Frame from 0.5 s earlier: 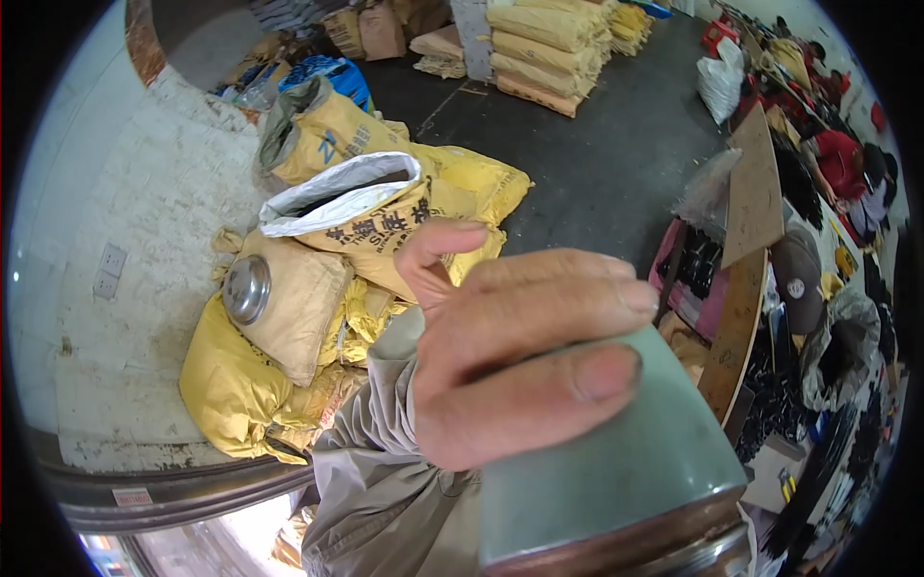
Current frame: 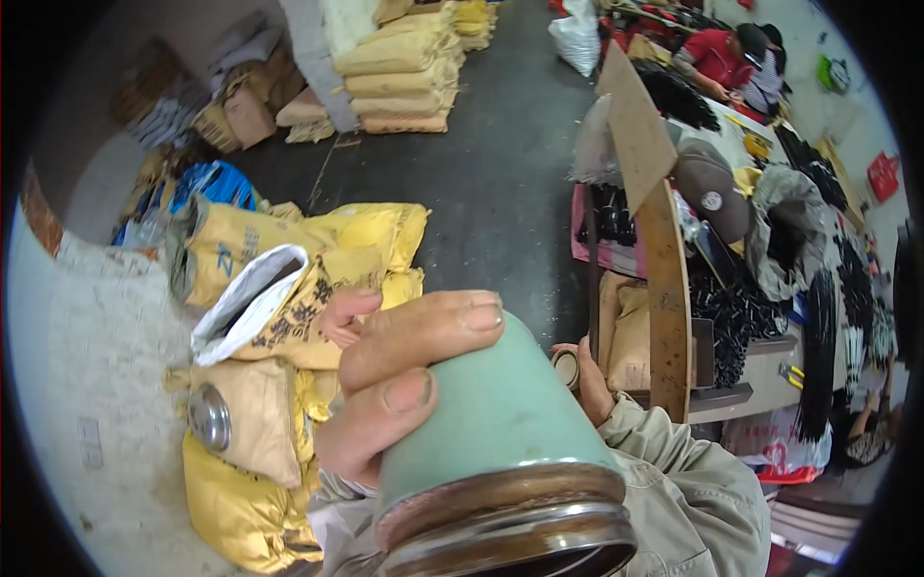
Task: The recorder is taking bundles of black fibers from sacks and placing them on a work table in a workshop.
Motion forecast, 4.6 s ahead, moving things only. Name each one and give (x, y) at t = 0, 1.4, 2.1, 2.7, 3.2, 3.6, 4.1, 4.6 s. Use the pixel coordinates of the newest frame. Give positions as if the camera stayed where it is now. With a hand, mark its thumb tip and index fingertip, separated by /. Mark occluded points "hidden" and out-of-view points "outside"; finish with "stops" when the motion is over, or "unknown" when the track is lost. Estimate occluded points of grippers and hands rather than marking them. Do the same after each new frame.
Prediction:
green thermos flask: (498, 440) (852, 317) (855, 299) (807, 413) (781, 447) (768, 467) (719, 479) (616, 390)
green thermos lid: (564, 369) hidden hidden hidden hidden hidden hidden (692, 388)
left hand: (527, 433)/(407, 369) (846, 345)/(890, 345) (836, 299)/(856, 257) (801, 403)/(835, 373) (786, 442)/(816, 421) (755, 474)/(800, 511) (713, 447)/(761, 416) (625, 433)/(630, 341)
right hand: (589, 339)/(556, 350) (648, 349)/(618, 355) (661, 354)/(632, 357) unknown

